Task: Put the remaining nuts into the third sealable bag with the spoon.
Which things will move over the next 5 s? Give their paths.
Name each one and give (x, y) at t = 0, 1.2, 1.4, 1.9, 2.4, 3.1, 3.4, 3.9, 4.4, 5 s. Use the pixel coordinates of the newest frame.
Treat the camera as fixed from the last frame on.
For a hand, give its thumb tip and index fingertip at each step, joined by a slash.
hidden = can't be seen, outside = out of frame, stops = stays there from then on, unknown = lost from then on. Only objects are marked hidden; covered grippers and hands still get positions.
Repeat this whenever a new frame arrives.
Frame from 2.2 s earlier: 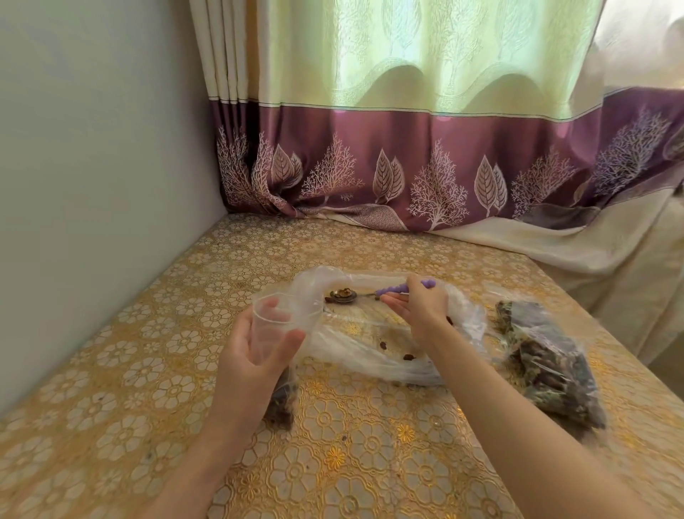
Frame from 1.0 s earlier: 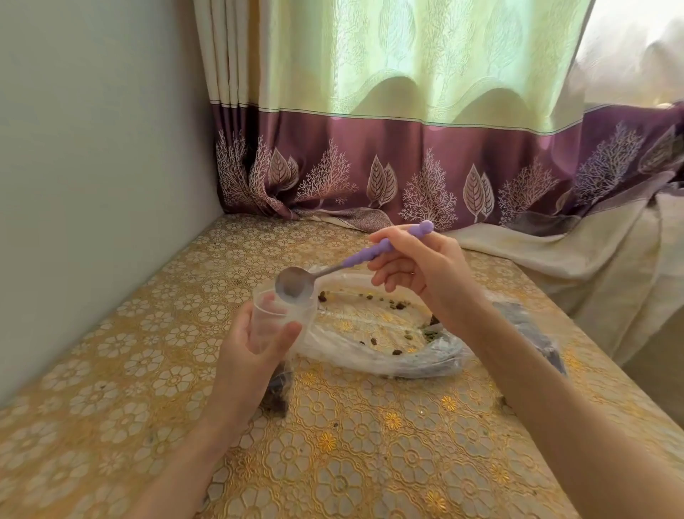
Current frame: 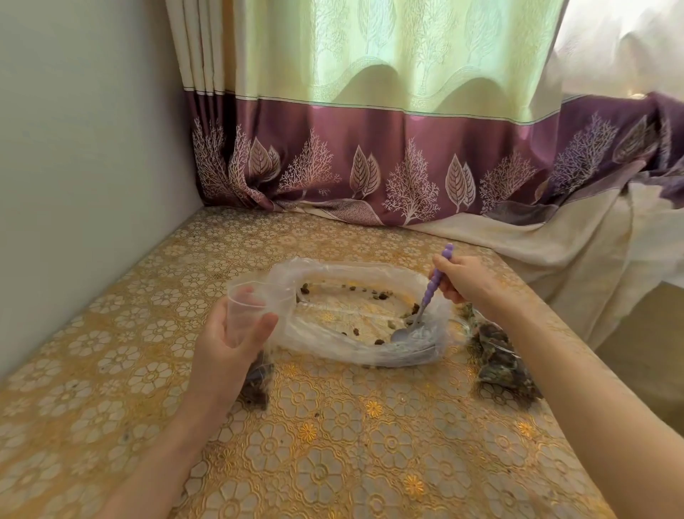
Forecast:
purple-handled metal spoon: (427, 295) (407, 292) (396, 267) (312, 241) (375, 244) (406, 301) (403, 313) (383, 327) (383, 291) (327, 254)
right hand: (433, 256)/(430, 280) (432, 273)/(427, 283) (424, 242)/(420, 258) (336, 198)/(327, 231) (411, 219)/(398, 240) (430, 279)/(415, 301) (430, 287)/(414, 310) (408, 297)/(395, 323) (417, 269)/(398, 288) (367, 225)/(349, 249)

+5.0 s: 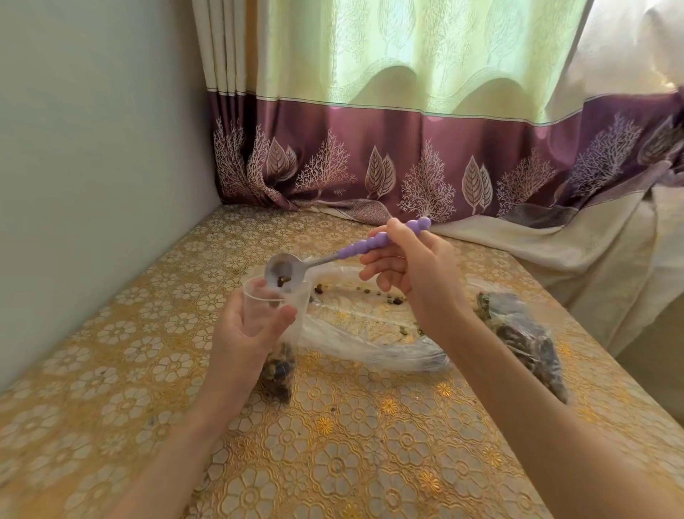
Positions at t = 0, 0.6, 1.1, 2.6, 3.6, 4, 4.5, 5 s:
purple-handled metal spoon: (347, 251) (425, 271) (421, 278) (428, 304) (311, 219) (339, 206) (414, 328) (395, 352)
large translucent plastic bag with rolled rim: (372, 318) (372, 318) (372, 318) (394, 335) stops
left hand: (295, 310)/(277, 280) (294, 316)/(278, 278) (292, 313)/(278, 277) (296, 315)/(280, 279) (305, 318)/(282, 278) (306, 321)/(284, 278) (305, 316)/(282, 288) (305, 315)/(287, 294)
right hand: (387, 224)/(369, 246) (442, 233)/(431, 254) (415, 239)/(414, 261) (435, 269)/(433, 297) (299, 158)/(314, 201) (344, 145)/(345, 188) (438, 277)/(430, 314) (415, 303)/(408, 338)

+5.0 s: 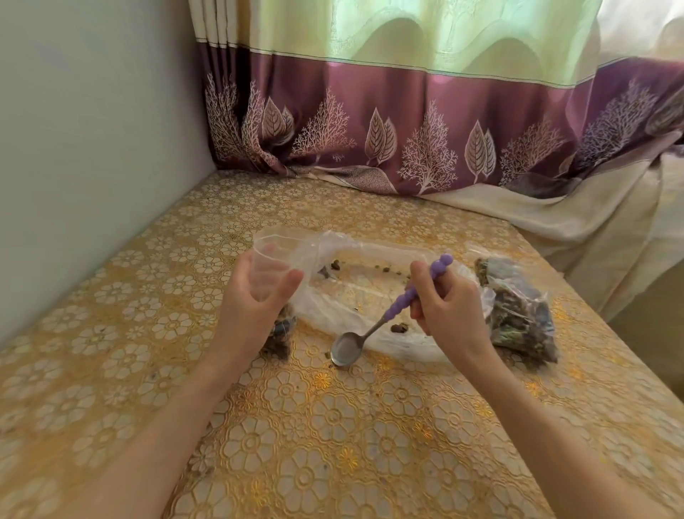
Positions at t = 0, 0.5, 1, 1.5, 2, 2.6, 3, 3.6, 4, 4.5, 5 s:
purple-handled metal spoon: (392, 311) (360, 315) (359, 316) (361, 326) (362, 319) (339, 329) (331, 333) (362, 318) (283, 330) (357, 315) (365, 253)
small clear sealable bag partly filled with nuts: (282, 294) (283, 293) (281, 294) (271, 285) (248, 275) (259, 294) (258, 294) (208, 270) (212, 272) (219, 277) (274, 302)
left hand: (304, 271)/(285, 253) (302, 271)/(282, 244) (293, 263)/(285, 247) (269, 252)/(274, 241) (249, 241)/(245, 229) (264, 260)/(260, 246) (254, 258)/(254, 244) (197, 232)/(195, 223) (200, 234)/(207, 238) (212, 238)/(218, 236) (293, 267)/(285, 244)
right hand: (414, 263)/(406, 298) (384, 269)/(376, 305) (383, 273)/(375, 307) (398, 287)/(375, 327) (394, 284)/(374, 319) (359, 296)/(353, 324) (347, 300)/(344, 326) (342, 262)/(337, 281) (262, 358)/(276, 356) (287, 300)/(301, 308) (291, 235)/(304, 242)

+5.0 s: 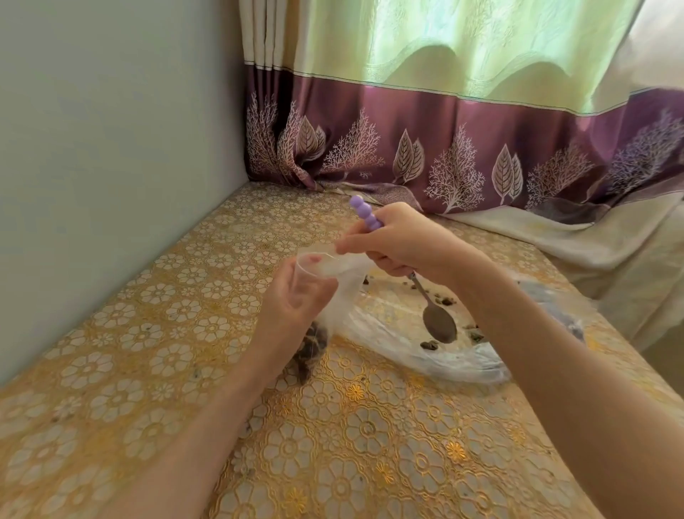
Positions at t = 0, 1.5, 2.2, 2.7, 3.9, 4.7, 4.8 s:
purple-handled metal spoon: (406, 270) (441, 249) (493, 335) (475, 336) (496, 280) (458, 269) (477, 279)
small clear sealable bag partly filled with nuts: (317, 311) (331, 290) (359, 325) (361, 325) (355, 321) stops
large translucent plastic bag with rolled rim: (419, 321) (369, 344) (363, 342) stops
left hand: (339, 279)/(329, 256) (340, 234)/(338, 238) (390, 322)/(363, 282) (383, 342)/(363, 293) (371, 359)/(355, 287) (371, 358)/(356, 293) (370, 356)/(356, 293)
right hand: (336, 248)/(347, 256) (463, 184)/(434, 221) (521, 306)/(491, 333) (486, 323)/(476, 324) (523, 267)/(505, 275) (477, 258)/(462, 260) (501, 261)/(482, 274)

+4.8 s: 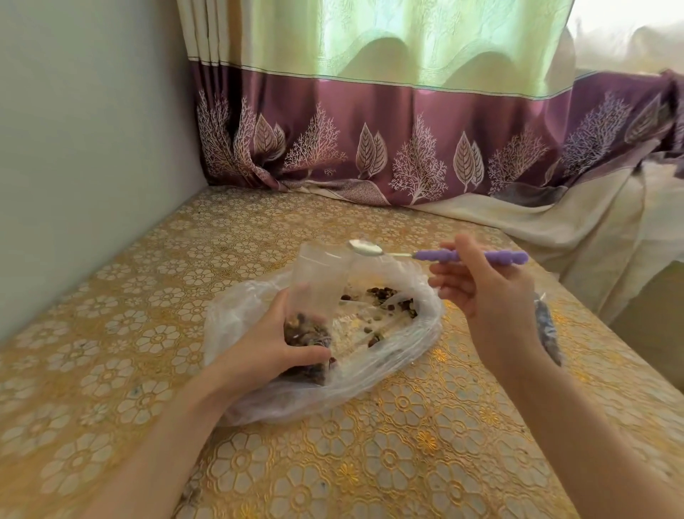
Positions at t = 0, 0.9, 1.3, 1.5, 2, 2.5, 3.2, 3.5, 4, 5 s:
purple-handled metal spoon: (432, 256) (426, 306) (421, 307) (426, 288) (411, 243) (408, 251) (418, 285) (420, 288) (417, 284) (392, 281)
right hand: (454, 235)/(436, 250) (437, 298)/(429, 299) (437, 296)/(424, 304) (445, 277)/(429, 285) (439, 224)/(417, 237) (426, 243)/(413, 240) (421, 264)/(415, 286) (429, 261)/(414, 289) (428, 268)/(412, 284) (410, 262)/(394, 274)

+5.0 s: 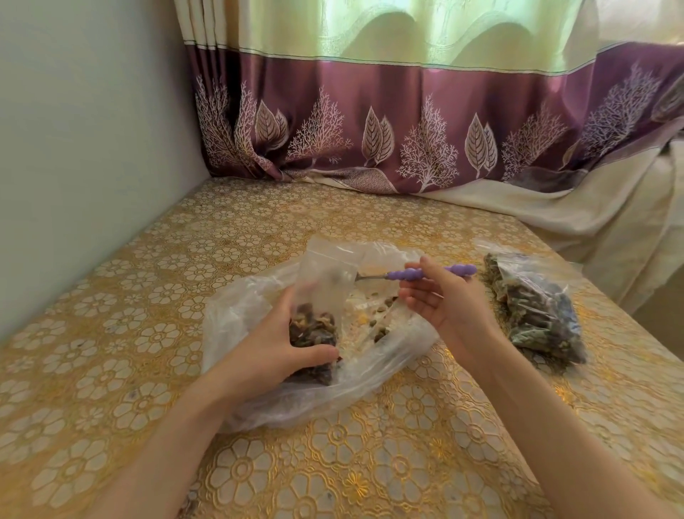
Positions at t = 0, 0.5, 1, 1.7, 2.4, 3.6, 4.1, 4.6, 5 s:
purple-handled metal spoon: (401, 275) (416, 241) (435, 238) (471, 303) (456, 307) (450, 242) (409, 251) (459, 266) (435, 329)
right hand: (420, 254)/(404, 267) (445, 220)/(422, 231) (468, 213)/(444, 228) (485, 271)/(468, 301) (469, 291)/(450, 301) (482, 221)/(459, 243) (429, 238)/(412, 242) (488, 232)/(457, 273) (463, 292)/(438, 331)

